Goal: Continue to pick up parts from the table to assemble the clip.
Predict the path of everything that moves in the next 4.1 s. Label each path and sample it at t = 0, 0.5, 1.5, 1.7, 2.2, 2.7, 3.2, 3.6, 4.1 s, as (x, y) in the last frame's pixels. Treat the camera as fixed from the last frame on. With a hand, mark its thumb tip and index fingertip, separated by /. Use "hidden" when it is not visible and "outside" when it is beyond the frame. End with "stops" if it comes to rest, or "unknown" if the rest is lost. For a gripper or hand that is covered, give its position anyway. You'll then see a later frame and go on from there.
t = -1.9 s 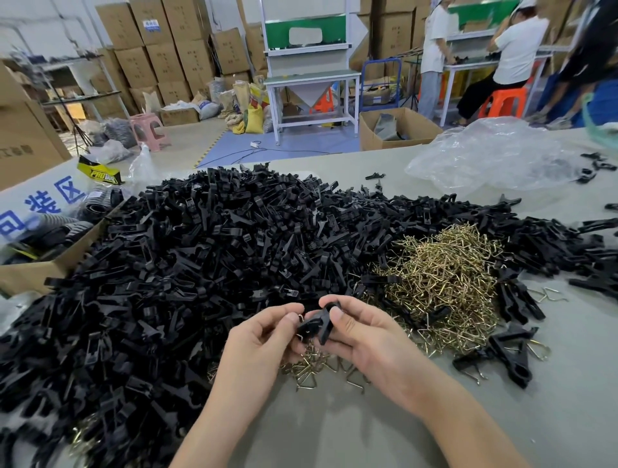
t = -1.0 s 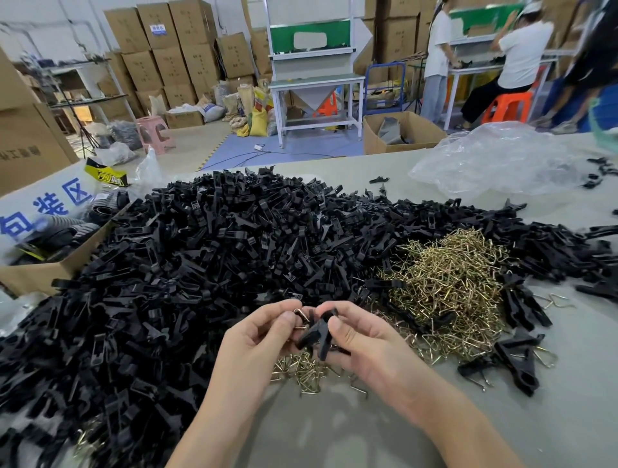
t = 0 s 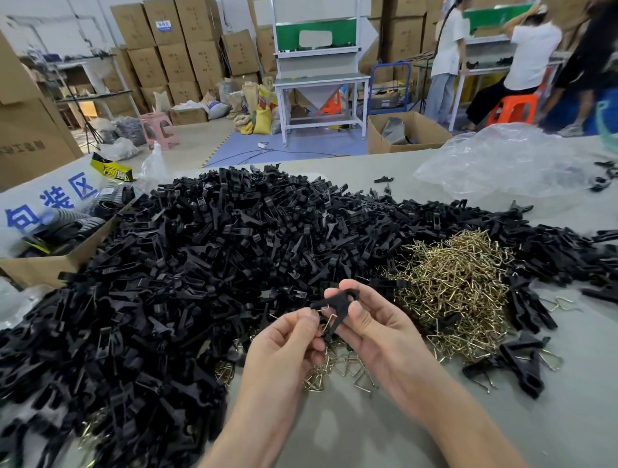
black plastic clip: (336, 306) (334, 309) (339, 323) (341, 326) (339, 330) (337, 316) (432, 318) outside hidden
brass wire spring: (323, 321) (323, 321) (335, 338) (336, 339) hidden hidden hidden hidden hidden
left hand: (317, 313)/(328, 317) (314, 319)/(322, 325) (369, 341)/(351, 288) (373, 347)/(355, 290) (368, 336)/(363, 308) (359, 330)/(350, 293) (439, 334)/(431, 308) outside (342, 349)/(348, 386)
right hand: (347, 306)/(335, 288) (344, 307)/(332, 288) (347, 306)/(354, 340) (346, 310)/(363, 353) (349, 318)/(353, 351) (349, 299)/(329, 313) (444, 301)/(432, 289) outside (487, 344)/(485, 310)

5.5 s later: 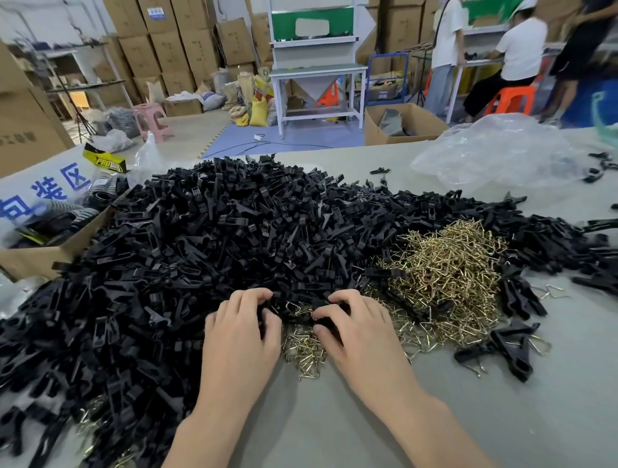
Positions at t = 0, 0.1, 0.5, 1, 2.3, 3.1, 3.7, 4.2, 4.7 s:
black plastic clip: (328, 319) (328, 319) (345, 308) (353, 300) (326, 303) (327, 304) (357, 289) (356, 290) (347, 294)
black plastic clip half: (263, 314) (262, 312) (261, 305) (287, 315) (314, 301) (320, 303) hidden hidden hidden
left hand: (267, 315)/(270, 300) (271, 313)/(269, 295) (269, 303)/(269, 292) (281, 295)/(286, 295) (313, 311)/(314, 291) (316, 315)/(322, 299) (323, 357)/(319, 337) (299, 318)/(308, 304) (319, 353)/(320, 337)
right hand: (318, 325)/(319, 317) (318, 325)/(319, 318) (327, 302)/(320, 305) (362, 268)/(344, 291) (329, 305)/(305, 295) (325, 312)/(319, 276) (366, 282)/(359, 269) (366, 280)/(353, 264) (357, 286)/(344, 271)

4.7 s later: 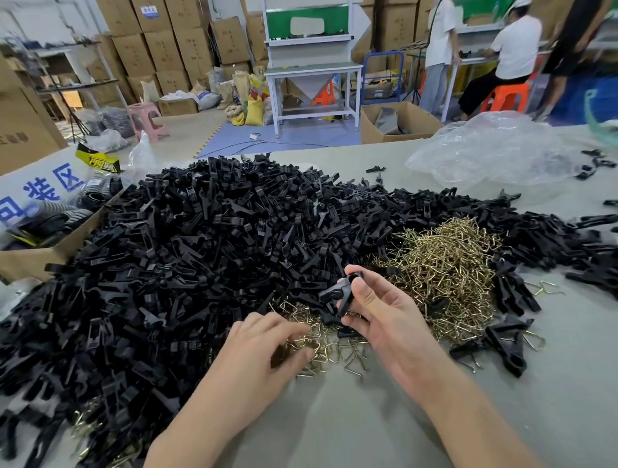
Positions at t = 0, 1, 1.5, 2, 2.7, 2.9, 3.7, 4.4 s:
black plastic clip: (343, 292) (317, 321) (317, 321) (318, 319) (330, 298) (331, 297) (328, 302) (322, 305)
brass wire spring: (293, 344) (290, 305) (297, 312) (291, 301) (320, 314) (317, 313) (324, 316) (323, 314)
left hand: (315, 351)/(317, 335) (284, 305)/(293, 291) (294, 313)/(301, 298) (283, 298)/(288, 291) (320, 321)/(324, 329) (315, 315)/(319, 325) (330, 319)/(326, 299) (326, 318)/(337, 292)
right hand: (352, 284)/(339, 269) (324, 303)/(306, 294) (320, 305)/(302, 299) (320, 303)/(308, 296) (343, 289)/(328, 276) (344, 290)/(329, 276) (334, 294)/(318, 284) (331, 295)/(309, 289)

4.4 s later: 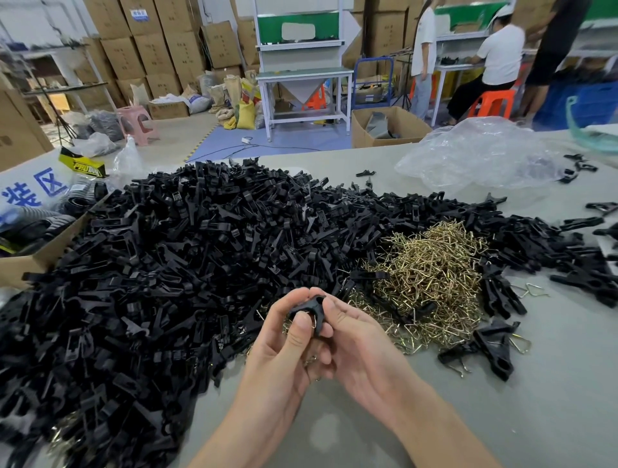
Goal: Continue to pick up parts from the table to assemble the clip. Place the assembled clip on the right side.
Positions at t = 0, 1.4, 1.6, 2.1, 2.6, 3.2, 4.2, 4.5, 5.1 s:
black plastic clip: (309, 312) (302, 326) (302, 328) (355, 323) outside hidden hidden hidden hidden
black plastic clip: hidden hidden hidden hidden hidden hidden (334, 315) (336, 322) (351, 298)
left hand: (313, 325)/(324, 298) (301, 322)/(309, 314) (294, 323)/(306, 318) (346, 322)/(368, 303) outside (491, 322)/(495, 301) (292, 317)/(287, 299) (298, 322)/(294, 311) (294, 314)/(294, 306)
right hand: (318, 302)/(296, 296) (312, 310)/(288, 308) (313, 312)/(289, 309) (356, 318)/(343, 297) outside outside (326, 317)/(326, 305) (322, 322)/(325, 317) (346, 302)/(334, 291)

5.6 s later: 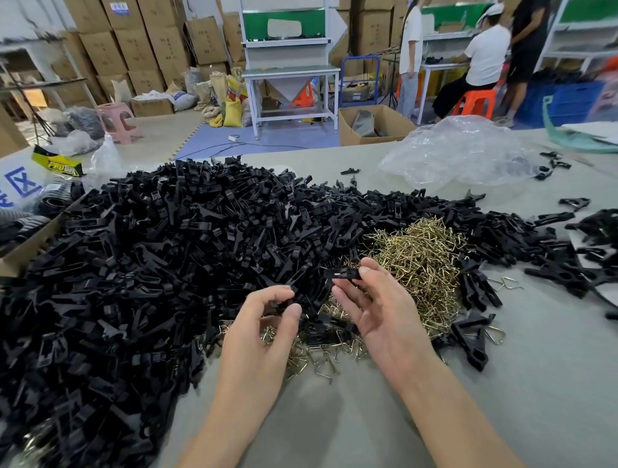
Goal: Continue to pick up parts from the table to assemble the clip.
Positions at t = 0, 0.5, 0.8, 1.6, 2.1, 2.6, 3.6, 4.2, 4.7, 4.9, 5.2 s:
black plastic clip: (346, 274) (341, 291) (327, 307) (318, 310) (302, 311) (325, 294) (325, 302) (327, 300) (321, 305) stops
black plastic clip half: (281, 306) (284, 302) (299, 299) (311, 310) hidden hidden hidden hidden hidden hidden hidden
brass wire spring: hidden hidden hidden hidden hidden (280, 335) (316, 330) (320, 323) (321, 325) (319, 327) hidden
left hand: (297, 310)/(296, 294) (287, 309)/(284, 271) (296, 310)/(298, 292) (303, 316)/(313, 305) (313, 322)/(305, 304) (289, 342)/(287, 331) (328, 328)/(345, 352) (320, 330)/(339, 334) (320, 322)/(337, 334) (316, 322)/(336, 335) (321, 324)/(340, 334)
right hand: (356, 270)/(355, 260) (354, 270)/(341, 272) (328, 288)/(317, 272) (315, 300)/(309, 278) (305, 311)/(302, 296) (339, 283)/(327, 270) (337, 285)/(315, 274) (337, 285)/(316, 275) (332, 291)/(311, 281) (330, 292)/(311, 283) (327, 291)/(304, 288)

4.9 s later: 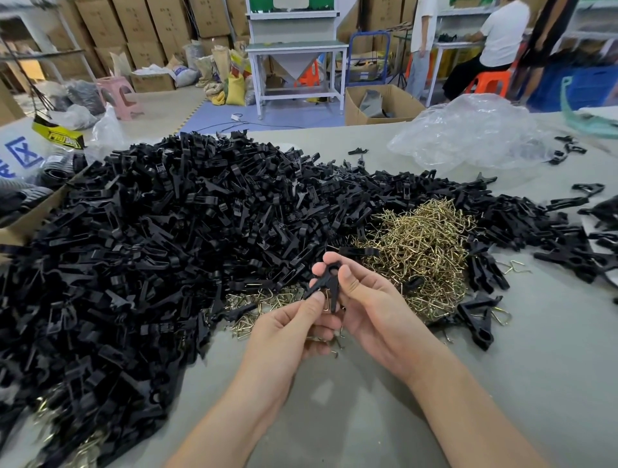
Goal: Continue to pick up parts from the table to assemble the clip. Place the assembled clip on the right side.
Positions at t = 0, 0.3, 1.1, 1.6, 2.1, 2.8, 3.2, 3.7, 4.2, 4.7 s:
black plastic clip: (326, 284) (330, 285) (337, 295) (336, 296) (326, 287) outside hidden hidden hidden hidden
left hand: (324, 298)/(343, 312) (330, 299)/(348, 311) (343, 304)/(351, 285) (339, 305)/(346, 278) (325, 297)/(336, 278) outside (587, 272)/(550, 233) (272, 305)/(251, 282) (276, 289)/(270, 275) (288, 278)/(283, 266)
right hand: (338, 269)/(319, 260) (335, 268)/(312, 265) (334, 274)/(328, 278) (336, 279)/(330, 282) (327, 271)/(310, 261) outside outside (355, 308)/(342, 276) (320, 285)/(319, 278) (314, 291)/(323, 270)

